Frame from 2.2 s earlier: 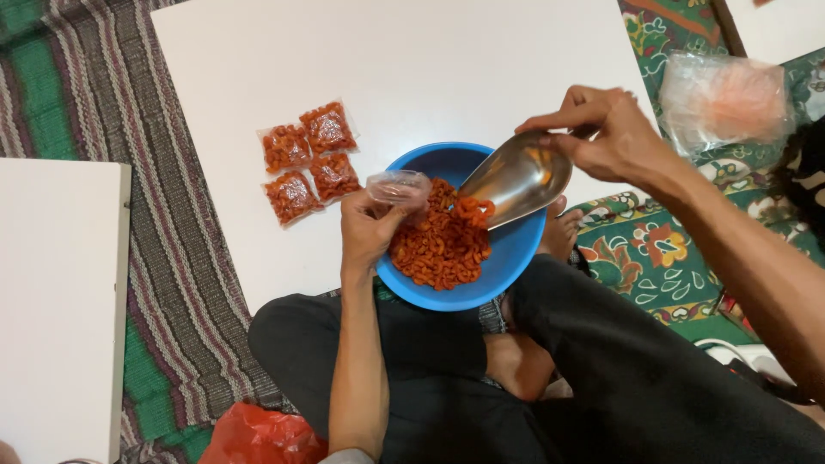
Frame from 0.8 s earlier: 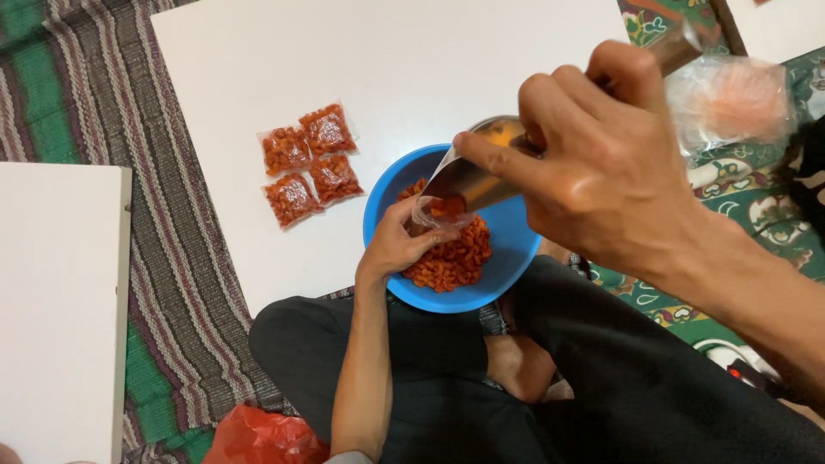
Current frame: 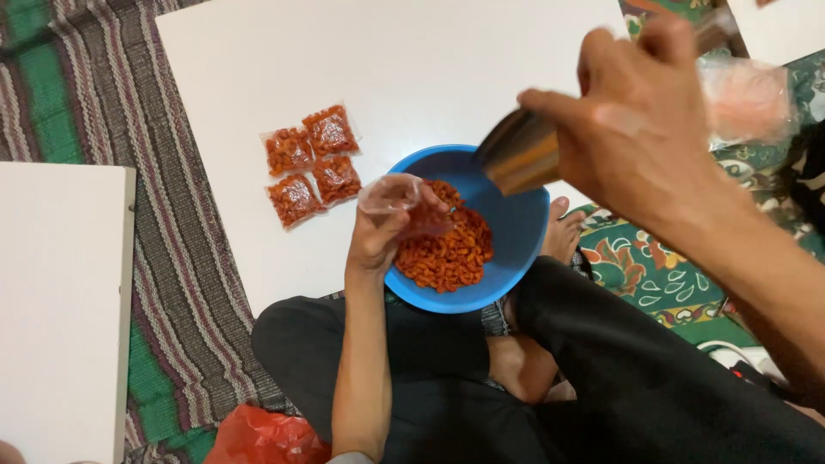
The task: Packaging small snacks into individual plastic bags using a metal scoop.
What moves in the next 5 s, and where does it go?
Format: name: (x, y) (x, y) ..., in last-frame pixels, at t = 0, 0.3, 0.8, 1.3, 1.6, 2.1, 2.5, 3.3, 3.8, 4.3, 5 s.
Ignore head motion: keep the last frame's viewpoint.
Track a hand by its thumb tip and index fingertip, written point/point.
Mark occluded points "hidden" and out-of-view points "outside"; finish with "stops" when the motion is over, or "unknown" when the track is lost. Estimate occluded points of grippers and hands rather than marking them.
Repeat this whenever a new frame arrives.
metal scoop: (531, 148) (494, 213) (485, 221) stops
small clear plastic snack bag: (406, 206) (406, 205) (429, 201) (447, 180) (453, 179) (461, 188) (473, 199) (453, 184) (448, 179) (460, 184) (434, 186)
left hand: (415, 220)/(419, 187) (412, 215)/(420, 194) (424, 221)/(446, 175) (453, 215)/(446, 191) (439, 195)/(444, 185) (440, 194)/(441, 185) (444, 198)/(450, 196) (446, 198)/(442, 197) (457, 206)/(449, 190) (441, 197)/(447, 196) (445, 188)/(445, 183)
right hand: (548, 107)/(517, 90) (521, 216)/(488, 184) (460, 212)/(454, 209) (473, 199)/(476, 176) (473, 219)/(479, 199) (478, 212)/(477, 196) (466, 213)/(464, 196) (461, 215)/(466, 191) (469, 215)/(471, 198) (466, 207)/(476, 198) (468, 210)/(468, 186)

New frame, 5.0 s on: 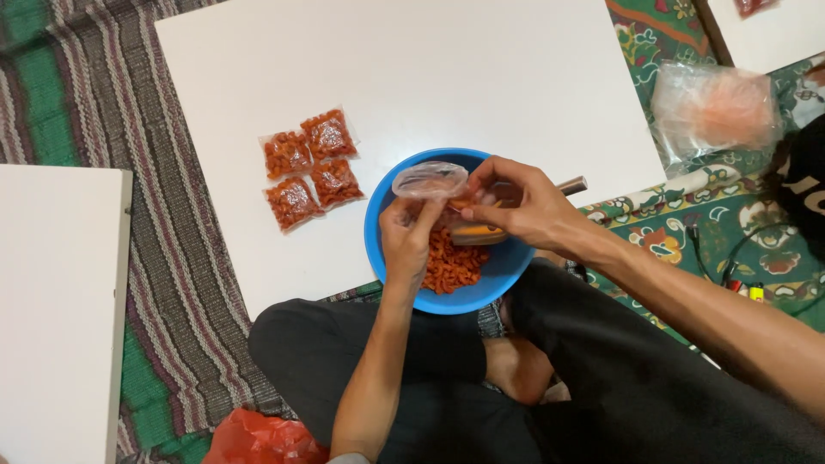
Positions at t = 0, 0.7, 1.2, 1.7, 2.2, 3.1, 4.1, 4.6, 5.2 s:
metal scoop: (490, 223) (490, 223) (490, 223) (490, 223) (488, 218) (485, 213) (474, 225) (473, 232) (493, 222)
small clear plastic snack bag: (434, 191) (441, 195) (447, 192) (454, 204) (470, 231) (391, 190) (386, 177) (387, 179) (393, 183)
left hand: (446, 193)/(446, 188) (425, 187)/(446, 219) (475, 225)/(459, 187) (460, 215)/(457, 205) (465, 237)/(467, 230) (433, 220)/(411, 205) (418, 195)/(397, 192) (418, 194)/(400, 193) (423, 199)/(403, 195)
right hand: (468, 215)/(468, 191) (469, 211)/(469, 200) (475, 203)/(475, 147) (485, 206)/(485, 200) (490, 209)/(477, 215) (499, 211)/(502, 163) (487, 212)/(470, 195) (483, 217)/(466, 202) (513, 197)/(497, 184)

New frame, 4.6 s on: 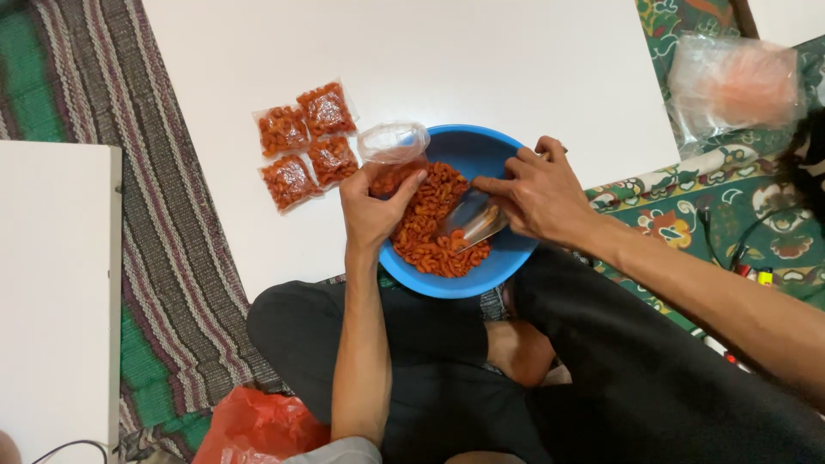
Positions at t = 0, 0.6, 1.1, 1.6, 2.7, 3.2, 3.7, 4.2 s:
metal scoop: (482, 214) (505, 205) (554, 105) (526, 118) (497, 214) stops
small clear plastic snack bag: (393, 157) (399, 161) (446, 190) (448, 196) (465, 186) (476, 196) (474, 196) (454, 177)
left hand: (425, 174)/(406, 172) (431, 179)/(410, 174) (458, 219)/(453, 176) (466, 225)/(458, 176) (437, 187)/(461, 189) (488, 229)/(479, 164) (468, 204)/(464, 199) (476, 196)/(464, 181)
right hand: (493, 198)/(475, 183) (526, 178)/(509, 163) (626, 66)/(586, 29) (598, 69)/(537, 50) (472, 205)/(477, 172) (481, 196)/(490, 193) (480, 197)/(493, 202) (489, 211)/(487, 189)

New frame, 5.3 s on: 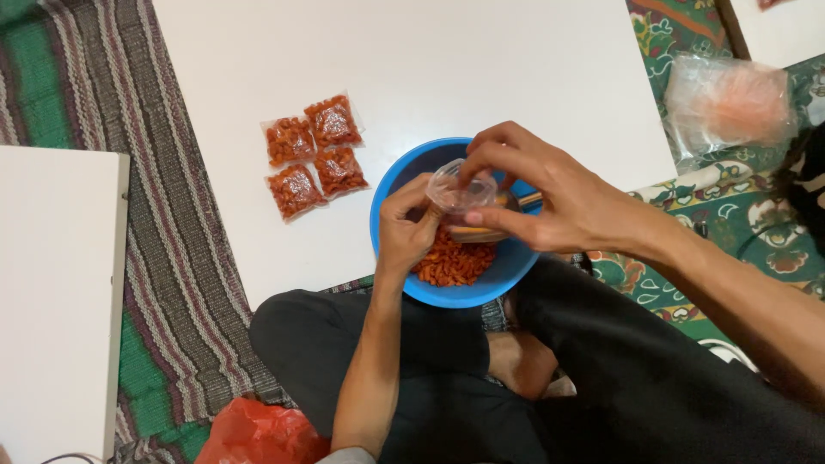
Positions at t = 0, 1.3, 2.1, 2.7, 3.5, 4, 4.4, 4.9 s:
metal scoop: (495, 214) (495, 214) (495, 214) (490, 206) (478, 203) (485, 200) (505, 186) (521, 186)
small clear plastic snack bag: (460, 195) (472, 237) (478, 236) (395, 188) (390, 173) (386, 173) (381, 178) (380, 180)
left hand: (454, 200)/(460, 187) (477, 265)/(476, 236) (483, 272)/(488, 239) (433, 210)/(421, 178) (426, 192)/(408, 167) (426, 190)/(405, 167) (420, 187)/(397, 163) (422, 190)/(398, 167)
right hand: (474, 218)/(468, 188) (500, 256)/(490, 235) (499, 238)/(501, 248) (517, 205)/(518, 167) (496, 205)/(504, 190) (503, 190)/(511, 184) (520, 169)/(533, 163) (540, 168)/(562, 172)

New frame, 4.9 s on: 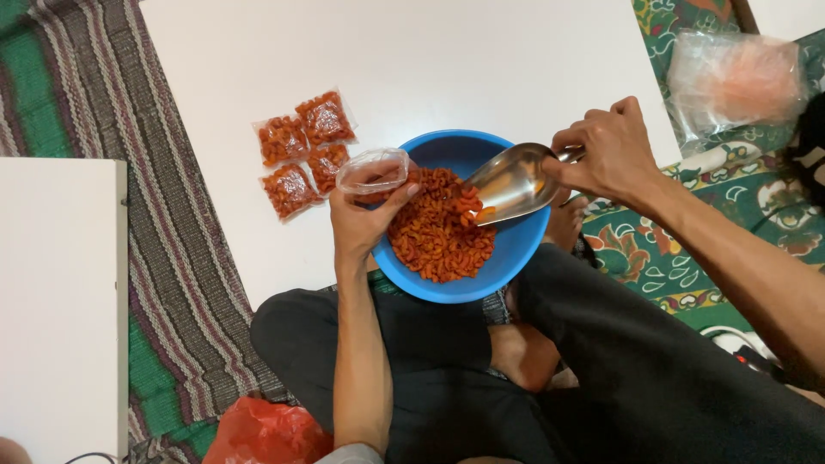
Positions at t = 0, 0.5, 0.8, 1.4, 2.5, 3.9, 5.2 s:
metal scoop: (522, 179) (532, 181) (552, 153) (538, 145) (494, 200) (504, 202) (504, 202)
small clear plastic snack bag: (376, 178) (382, 179) (424, 188) (448, 212) (420, 190) (462, 181) (463, 183)
left hand: (419, 187)/(395, 164) (426, 189)/(404, 165) (439, 212)/(435, 176) (460, 229)/(459, 210) (436, 195)/(433, 189) (470, 200)/(450, 165) (469, 232)/(456, 164)
right hand: (542, 160)/(565, 164) (548, 159)/(576, 160) (585, 125)/(596, 116) (583, 101)/(600, 92) (530, 222)/(525, 179) (474, 206)/(477, 182) (469, 213)/(474, 199)

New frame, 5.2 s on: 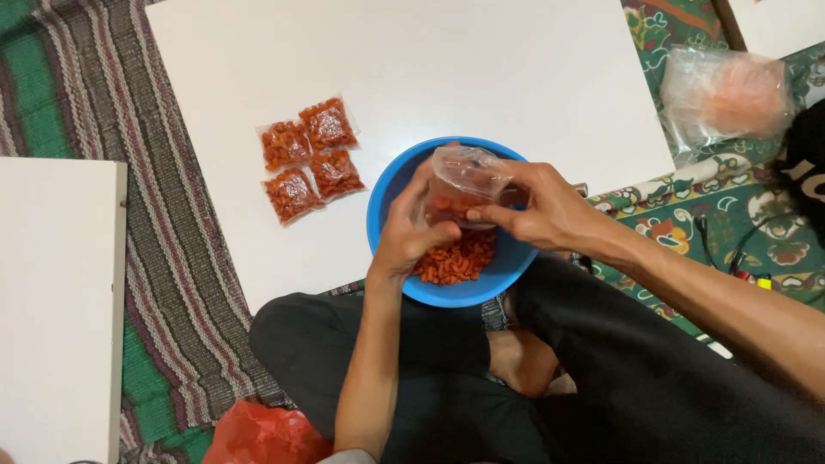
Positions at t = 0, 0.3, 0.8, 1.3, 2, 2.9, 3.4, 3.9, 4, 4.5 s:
metal scoop: (508, 202) (508, 202) (508, 202) (508, 202) (492, 200) (499, 206) (491, 219) (513, 197) (524, 189) (533, 126)
small clear plastic snack bag: (463, 188) (459, 194) (457, 200) (463, 207) (406, 177) (403, 173) (402, 173) (403, 175) (405, 177) (435, 196)
left hand: (469, 237)/(455, 170) (471, 222)/(466, 196) (461, 219)/(458, 181) (464, 233)/(465, 192) (427, 195)/(416, 171) (426, 197)/(415, 171) (424, 198)/(413, 170) (424, 199)/(414, 174) (423, 201)/(414, 171) (440, 219)/(435, 177)
right hand: (469, 218)/(474, 204) (480, 216)/(477, 164) (480, 229)/(466, 213) (493, 210)/(481, 208) (527, 182)/(525, 167) (503, 194)/(527, 182) (506, 197)/(519, 191) (533, 168)/(550, 167) (547, 159)/(560, 153) (590, 85)/(607, 73)

